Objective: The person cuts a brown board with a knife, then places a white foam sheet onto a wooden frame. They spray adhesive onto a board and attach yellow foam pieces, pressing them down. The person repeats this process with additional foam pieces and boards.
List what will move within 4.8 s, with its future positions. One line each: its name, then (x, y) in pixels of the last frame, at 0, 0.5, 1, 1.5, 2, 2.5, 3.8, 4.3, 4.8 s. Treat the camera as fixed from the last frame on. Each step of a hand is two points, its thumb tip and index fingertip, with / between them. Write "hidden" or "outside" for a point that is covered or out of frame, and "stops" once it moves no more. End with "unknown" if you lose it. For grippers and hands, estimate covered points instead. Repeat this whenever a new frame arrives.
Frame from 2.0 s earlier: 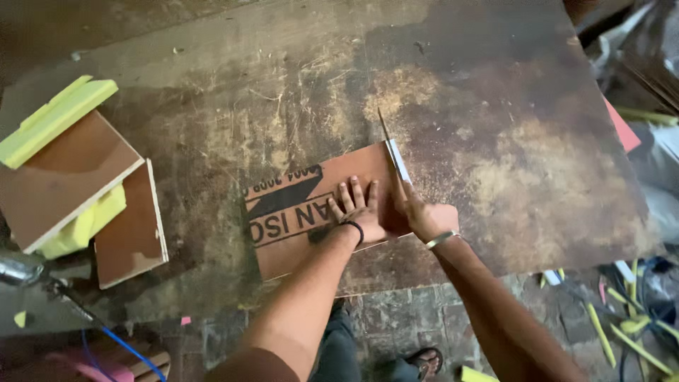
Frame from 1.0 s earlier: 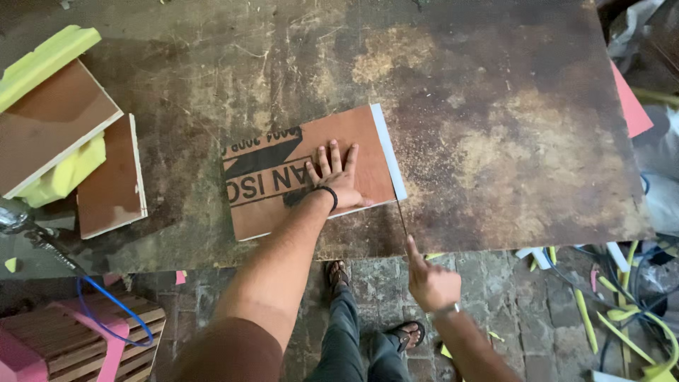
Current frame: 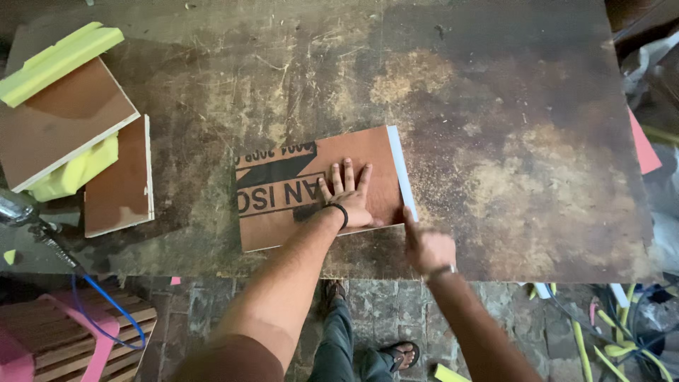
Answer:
printed brown board with white foam backing: (318, 189) (320, 190) (320, 192) (315, 192) (298, 184) (323, 206) outside outside outside
long knife: (406, 210) (411, 218) (426, 246) (416, 207) (290, 180) (172, 155) hidden hidden hidden
white foam offcut strip: (402, 172) (402, 172) (415, 190) hidden hidden hidden hidden hidden hidden
left hand: (381, 224)/(367, 163) (380, 228)/(366, 164) (381, 230)/(367, 164) (374, 227)/(365, 166) (231, 179)/(238, 177) (288, 178)/(282, 173) outside outside outside
right hand: (412, 235)/(410, 210) (415, 242)/(414, 219) (444, 282)/(445, 261) (405, 267)/(427, 245) (251, 234)/(254, 211) (306, 252)/(338, 251) outside outside outside

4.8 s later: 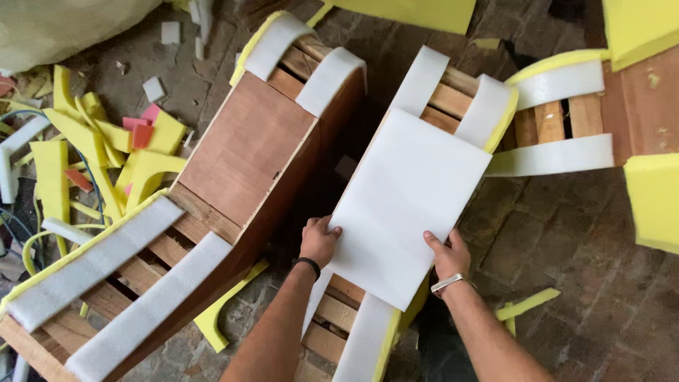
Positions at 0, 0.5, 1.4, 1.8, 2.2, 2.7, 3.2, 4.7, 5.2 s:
printed brown board with white foam backing: (408, 207) (409, 205) (405, 202) (407, 203) (407, 203) (402, 200) (368, 214) (368, 214) hidden
left hand: (339, 227)/(333, 217) (338, 223)/(332, 215) (336, 240)/(322, 212) (379, 183)/(357, 168) (377, 188)/(355, 168) (342, 239)/(311, 215) outside outside outside
right hand: (426, 233)/(433, 225) (419, 238)/(447, 215) (413, 264)/(428, 250) (431, 203)/(443, 207) (434, 202)/(442, 206) (394, 274)/(404, 281) outside/(505, 372) outside outside

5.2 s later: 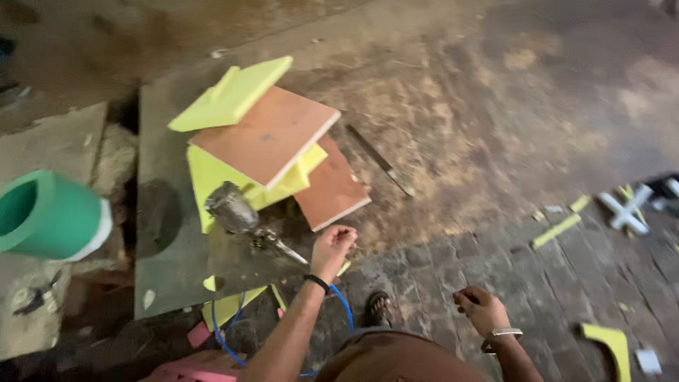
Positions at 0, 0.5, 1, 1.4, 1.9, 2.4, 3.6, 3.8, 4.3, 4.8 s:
yellow foam square: (233, 98) (233, 98) (233, 98) (239, 97) (232, 51) (330, 62) (344, 99) stops
thin yellow foam strip: (224, 84) (224, 84) (224, 84) (224, 84) (200, 34) (296, 55) stops
plain brown square board: (267, 135) (267, 135) (267, 135) (275, 135) (366, 83) (555, 73) (521, 55) (458, 96) (421, 104) (461, 59)
brown square board with black logo: hidden hidden hidden hidden (378, 97) (567, 86) (538, 56) (554, 65) (576, 112) (581, 122)
left hand: (352, 234)/(353, 233) (313, 190)/(314, 191) (264, 163)/(256, 164) (230, 112)/(225, 133) (236, 85)/(235, 86) (434, 68)/(410, 61) (543, 34)/(536, 25) (442, 41)/(446, 31) (409, 39)/(402, 14) (510, 65)/(529, 58)
right hand: (458, 296)/(459, 298) (421, 201)/(420, 206) (335, 129)/(334, 140) (313, 128)/(312, 129) (413, 106)/(420, 100) (583, 89)/(589, 89) (554, 23)/(550, 20) (622, 8)/(599, 28) (657, 65)/(651, 59) (669, 133)/(658, 135)

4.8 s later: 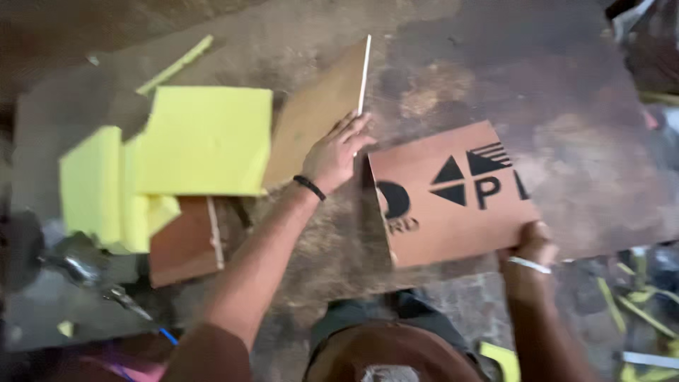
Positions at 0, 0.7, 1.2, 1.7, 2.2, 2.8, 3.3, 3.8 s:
long knife: (242, 214) (242, 214) (239, 226) (268, 267) (454, 180) (485, 153) (467, 162) (442, 254)
plain brown square board: (318, 115) (322, 146) stops
brown square board with black logo: (454, 194) (439, 207) stops
left hand: (348, 146)/(369, 140) (280, 244)/(256, 253) (277, 255)/(250, 242) (256, 331)/(264, 315) (415, 234)/(418, 220) (438, 179)/(436, 155) (424, 166)/(429, 148) (401, 248)/(407, 233)
right hand: (536, 225)/(524, 226) (470, 275)/(469, 292) (399, 244)/(396, 248) (320, 255)/(320, 255) (458, 163)/(447, 178) (449, 154)/(465, 159) (463, 170)/(467, 181) (451, 256)/(462, 261)

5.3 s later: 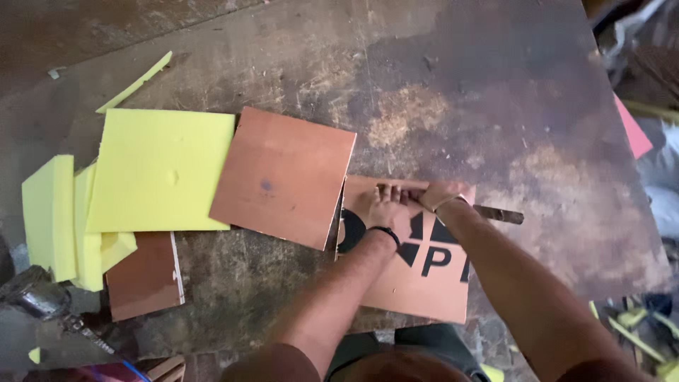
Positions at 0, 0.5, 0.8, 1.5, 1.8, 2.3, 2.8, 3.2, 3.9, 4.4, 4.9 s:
long knife: (446, 204) (396, 203) (330, 210) (362, 251) (416, 246) (306, 176) (237, 149) stops
plain brown square board: (284, 176) (289, 176) (296, 166) (282, 199) (295, 251) (304, 261) stops
brown square board with black logo: (404, 248) (404, 248) (404, 248) (434, 237) (489, 215) (486, 208) stops
metal spray gun with blue hose: (42, 300) (42, 300) (42, 300) (42, 300) (42, 300) (42, 300) (69, 297) (42, 322) outside (186, 276) (254, 269)
left hand: (403, 216)/(404, 191) (268, 226)/(255, 230) (261, 198)/(269, 197) (266, 239)/(268, 238) (291, 302)/(298, 305) (215, 340)/(220, 338) (124, 323)/(103, 328) (99, 354)/(91, 352) (75, 381)/(69, 376) outside/(194, 351) outside
right hand: (413, 187)/(425, 179) (396, 189)/(394, 194) (341, 225)/(354, 217) (371, 272)/(393, 262) (422, 264)/(441, 255) (318, 173)/(321, 174) (211, 297)/(214, 289) (112, 362)/(121, 345) outside/(45, 345) (202, 306)/(224, 274) (268, 293)/(274, 288)

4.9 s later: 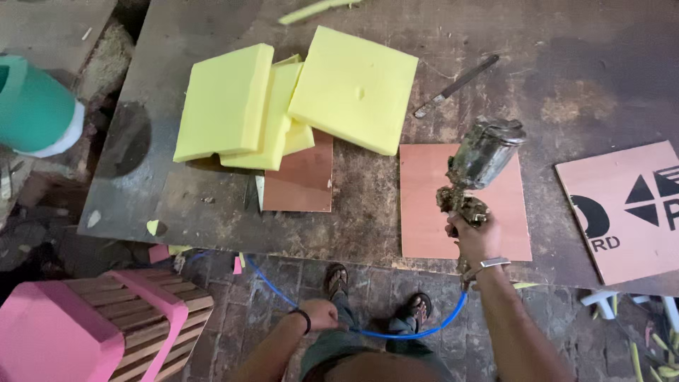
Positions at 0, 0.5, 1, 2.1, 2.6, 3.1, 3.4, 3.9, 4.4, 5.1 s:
metal spray gun with blue hose: (477, 175) (494, 149) (620, 178) (555, 219) (604, 222) (667, 234) outside outside outside outside
left hand: (340, 328)/(332, 323) (358, 318)/(342, 314) (396, 314)/(382, 307) (387, 332)/(371, 320) (396, 326)/(381, 315) (436, 319)/(422, 305) (456, 309)/(445, 299) (483, 298)/(473, 291) (517, 313)/(506, 302) (482, 329)/(477, 312)
right hand: (451, 213)/(454, 211) (465, 191)/(475, 179) (564, 215)/(570, 214) (520, 266)/(542, 252) (553, 264)/(574, 248) (608, 273)/(621, 260) outside outside outside outside

